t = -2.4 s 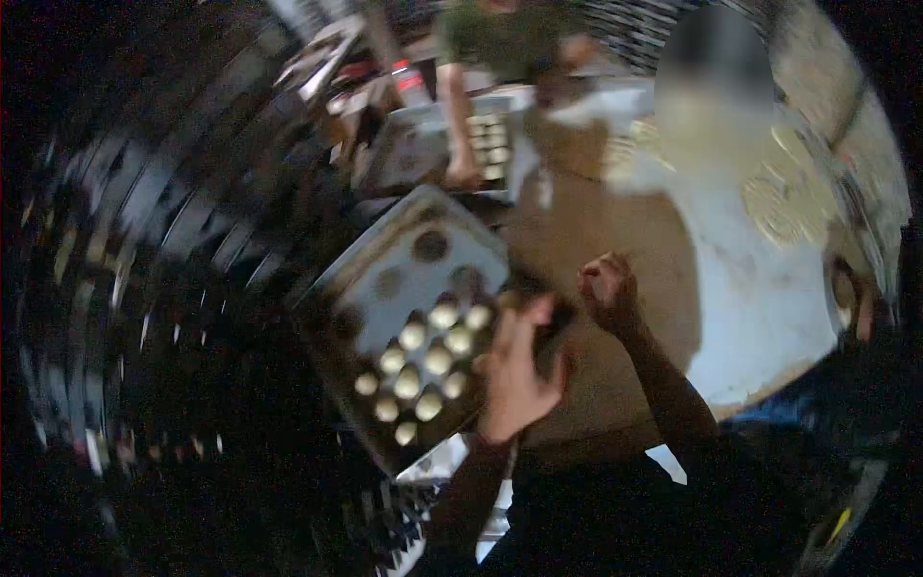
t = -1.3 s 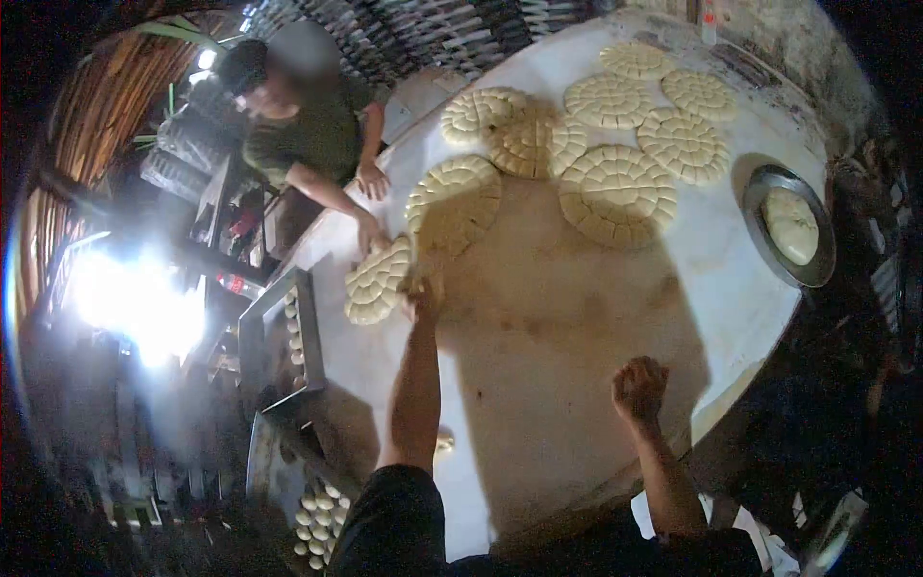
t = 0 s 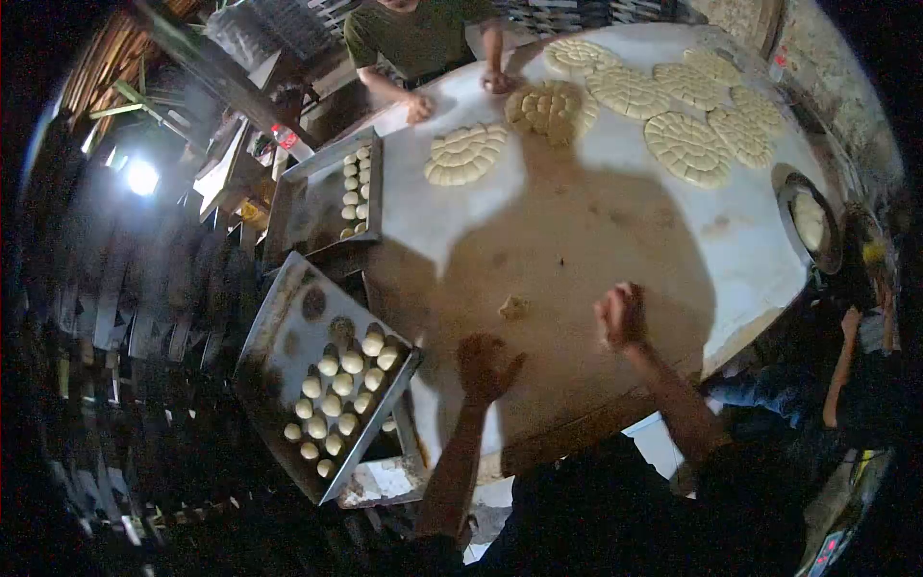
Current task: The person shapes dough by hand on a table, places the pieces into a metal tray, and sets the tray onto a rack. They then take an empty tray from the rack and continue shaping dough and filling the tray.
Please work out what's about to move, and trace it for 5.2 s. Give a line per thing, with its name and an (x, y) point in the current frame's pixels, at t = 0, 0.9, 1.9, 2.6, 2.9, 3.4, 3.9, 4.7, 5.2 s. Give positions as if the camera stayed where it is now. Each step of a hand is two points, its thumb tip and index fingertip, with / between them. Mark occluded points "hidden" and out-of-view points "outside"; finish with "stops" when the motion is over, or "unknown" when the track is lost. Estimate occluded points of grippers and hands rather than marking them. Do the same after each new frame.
round dough ball: (617, 317) (632, 293) (351, 324) hidden hidden hidden hidden (353, 326) (353, 326)
round dough ball: (487, 366) (452, 365) (334, 340) hidden hidden hidden hidden (336, 342) (336, 342)
left hand: (522, 357)/(502, 347) (470, 351)/(468, 349) (350, 346)/(339, 328) (551, 161)/(548, 158) (562, 120)/(549, 124) (608, 278)/(600, 272) (532, 377)/(527, 369) (544, 378)/(538, 374) (525, 353)/(521, 352)
right hand: (596, 313)/(606, 310) (615, 280)/(617, 275) (338, 348)/(338, 335) (683, 303)/(689, 305) (688, 296)/(692, 298) (667, 315)/(670, 316) (573, 390)/(589, 384) (590, 333)/(597, 322) (587, 306)/(589, 295)

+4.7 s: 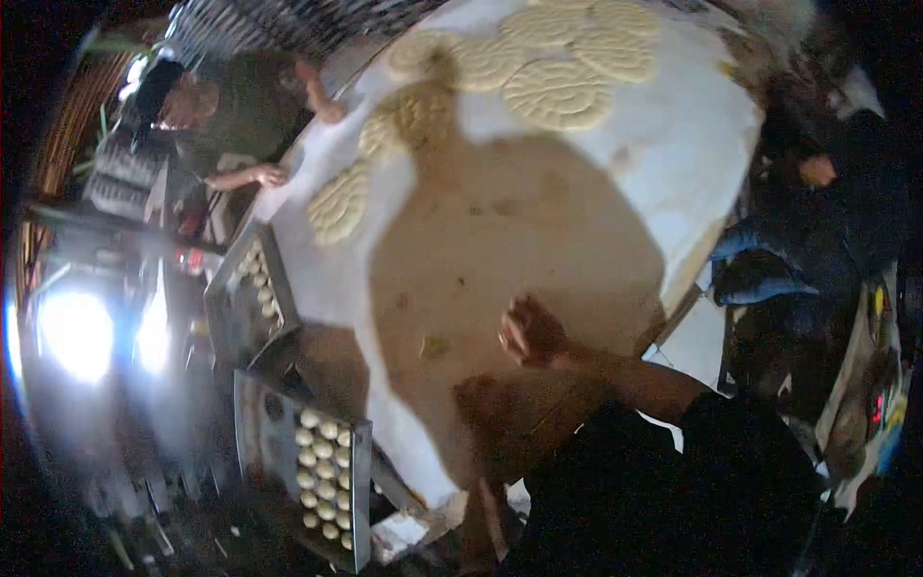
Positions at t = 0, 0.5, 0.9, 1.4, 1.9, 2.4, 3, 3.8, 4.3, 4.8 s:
round dough ball: hidden hidden hidden hidden hidden (509, 337) (533, 323) (546, 332) (275, 501) (293, 491)
round dough ball: hidden hidden hidden hidden hidden hidden (427, 408) (454, 459) (289, 514) (292, 509)
left hand: (491, 395)/(485, 394) (462, 381)/(458, 381) (416, 383)/(411, 382) (420, 463)/(419, 450) (415, 475)/(425, 460) (449, 395)/(460, 389) (446, 397)/(441, 392) (462, 445)/(454, 433) (294, 514)/(292, 511) (353, 552)/(343, 547)
right hand: (511, 342)/(515, 328) (496, 319)/(494, 307) (487, 276)/(493, 272) (415, 391)/(416, 380) (447, 450)/(456, 435) (495, 349)/(501, 338) (507, 340)/(512, 322) (530, 344)/(533, 338) (271, 526)/(255, 516) (353, 388)/(347, 378)

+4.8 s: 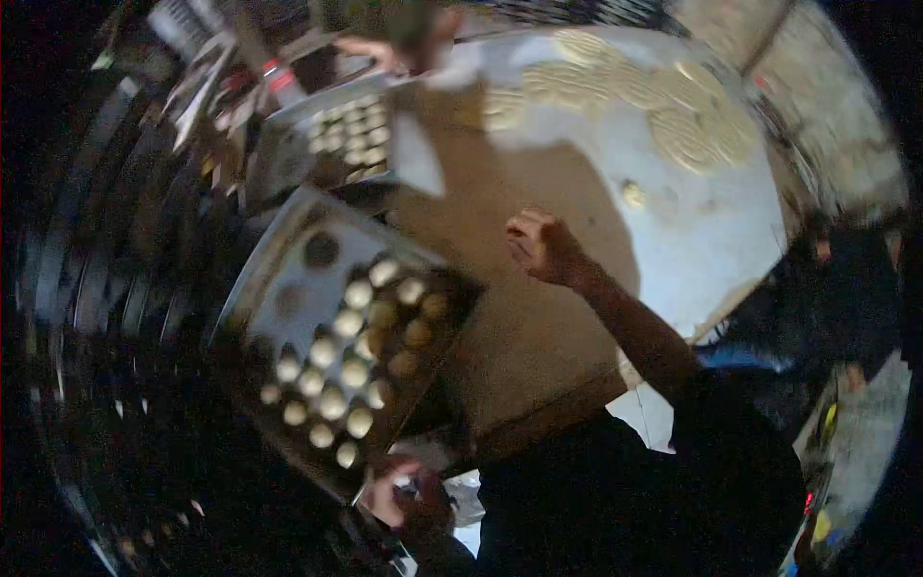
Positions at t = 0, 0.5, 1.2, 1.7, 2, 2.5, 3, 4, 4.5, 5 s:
round dough ball: (632, 193) (634, 208) (590, 350) (588, 360) (656, 276) (665, 276) (654, 245) (659, 319) (648, 292) (629, 296)
dough scrap: (551, 255) (551, 255) (551, 255) (551, 255) (551, 255) (539, 268) (542, 248) (521, 278) stops
left hand: (415, 463)/(401, 453) (650, 225)/(636, 202) (588, 377)/(578, 342) (568, 403)/(544, 378) (587, 301)/(571, 272) (551, 263)/(524, 252) (557, 245)/(542, 242) (526, 300)/(507, 279) (493, 351)/(475, 341) (505, 352)/(491, 338)
right hand: (511, 248)/(511, 235) (634, 218)/(633, 208) (591, 368)/(583, 352) (570, 362)/(577, 350) (656, 268)/(652, 266) (650, 280)/(652, 271) (641, 244)/(646, 240) (644, 313)/(645, 310) (631, 282)/(634, 282) (606, 291)/(605, 285)

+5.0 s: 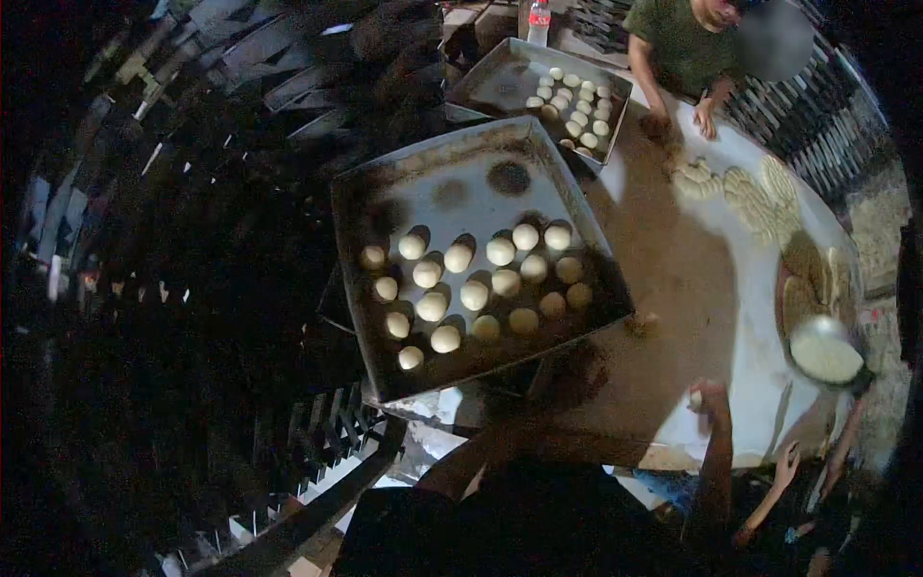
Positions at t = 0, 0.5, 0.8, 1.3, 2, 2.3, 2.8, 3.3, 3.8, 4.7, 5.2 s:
round dough ball: (698, 397) (444, 228) hidden hidden hidden hidden hidden hidden (443, 227) stops
round dough ball: hidden hidden hidden hidden hidden hidden (728, 420) (726, 421) (738, 398) (732, 370) (723, 420)
left hand: (607, 370)/(603, 351) (598, 379)/(595, 361) (632, 366)/(625, 351) (774, 270)/(765, 260) (759, 245)/(754, 242) (764, 328)/(753, 322) (658, 397)/(652, 387) (625, 383)/(614, 374) (627, 376)/(625, 360) (711, 376)/(708, 374) (687, 388)/(682, 377)
right hand: (689, 381)/(690, 376) (447, 241)/(451, 227) (682, 298)/(683, 294) (755, 409)/(753, 414) (755, 412)/(758, 414) (751, 406)/(745, 407) (727, 417)/(732, 416) (731, 409)/(735, 408) (728, 386)/(729, 383) (740, 369)/(735, 370) (713, 410)/(728, 392)

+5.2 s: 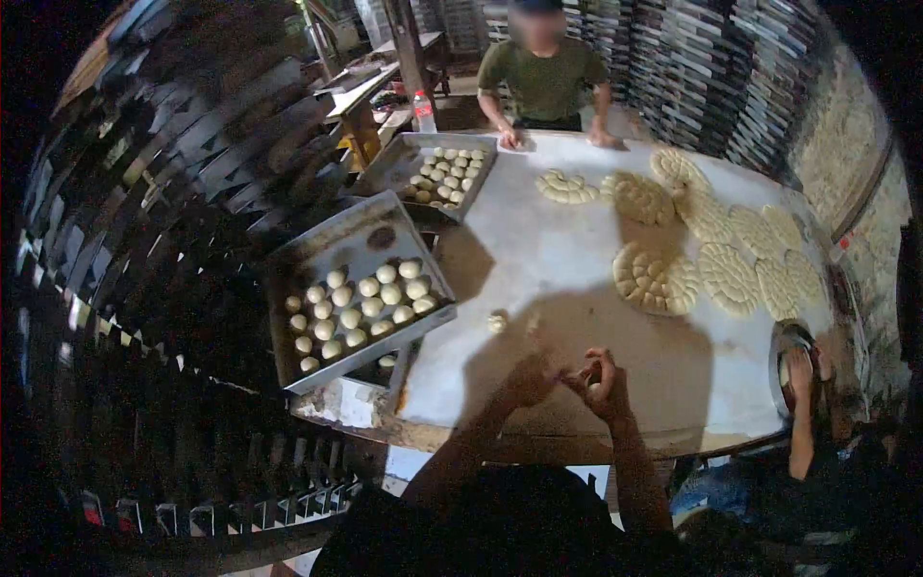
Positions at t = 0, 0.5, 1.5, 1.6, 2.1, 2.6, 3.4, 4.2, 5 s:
round dough ball: (594, 384) (518, 421) (626, 371) (610, 391) (617, 384) (631, 370) (381, 255) hidden hidden
round dough ball: hidden hidden (518, 360) (541, 379) (534, 370) (513, 367) (359, 265) hidden hidden
left hand: (557, 368)/(554, 361) (471, 423)/(477, 410) (535, 363)/(532, 359) (554, 381)/(552, 375) (540, 374)/(538, 363) (521, 368)/(520, 363) (366, 276)/(366, 272) (604, 234)/(598, 231) (579, 230)/(574, 231)
right hand: (570, 373)/(591, 355) (482, 427)/(491, 417) (613, 366)/(623, 362) (603, 381)/(608, 379) (615, 372)/(613, 362) (620, 351)/(622, 349) (367, 255)/(368, 243) (700, 377)/(701, 385) (705, 382)/(706, 388)

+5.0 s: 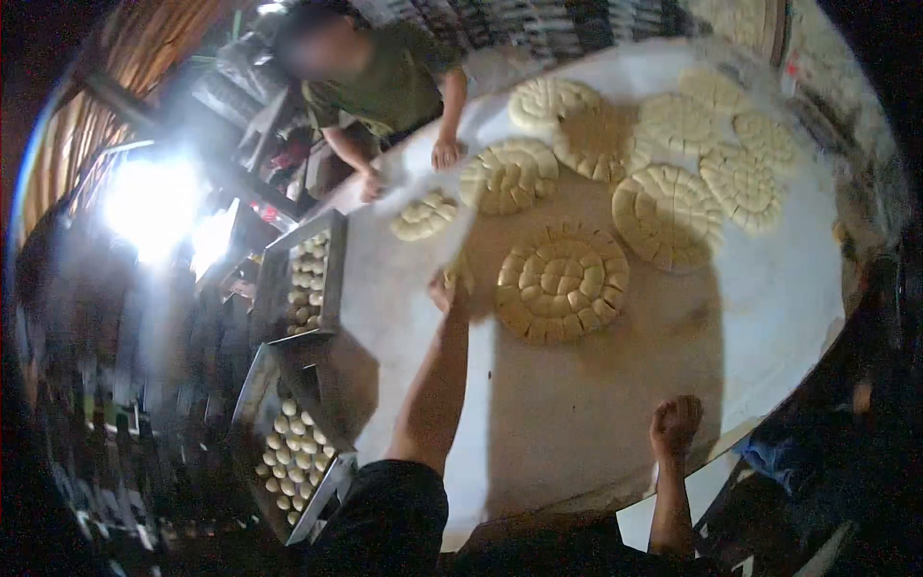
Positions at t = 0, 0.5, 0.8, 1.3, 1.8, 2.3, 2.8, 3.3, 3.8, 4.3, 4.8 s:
small dough piece: (456, 274) (479, 482) (511, 514) (566, 431) (550, 422) (542, 392) (436, 430) (363, 491) (466, 478) (555, 463) (541, 457)
small dough piece: hidden hidden (390, 523) (422, 470) (429, 468) (413, 458) (390, 496) (403, 492) (417, 487) (432, 482) (454, 474)
small dough scrap: (432, 416) (432, 416) (432, 416) (432, 416) (432, 416) (432, 416) (430, 420) (426, 411) (423, 401) (419, 390) (419, 390)
left hand: (449, 268)/(447, 269) (483, 503)/(483, 472) (408, 528)/(405, 511) (451, 471)/(441, 465) (448, 465)/(438, 453) (422, 448)/(418, 446) (400, 501)/(402, 487) (354, 498)/(369, 485) (458, 485)/(463, 470) (448, 467)/(437, 457) (470, 472)/(462, 458)
right hand: (668, 401)/(672, 407) (480, 490)/(484, 465) (502, 507)/(501, 498) (541, 432)/(560, 419) (534, 419)/(541, 412) (526, 385)/(534, 379) (422, 425)/(440, 419) (353, 493)/(366, 491) (445, 487)/(465, 480) (541, 463)/(549, 460) (522, 465)/(531, 447)

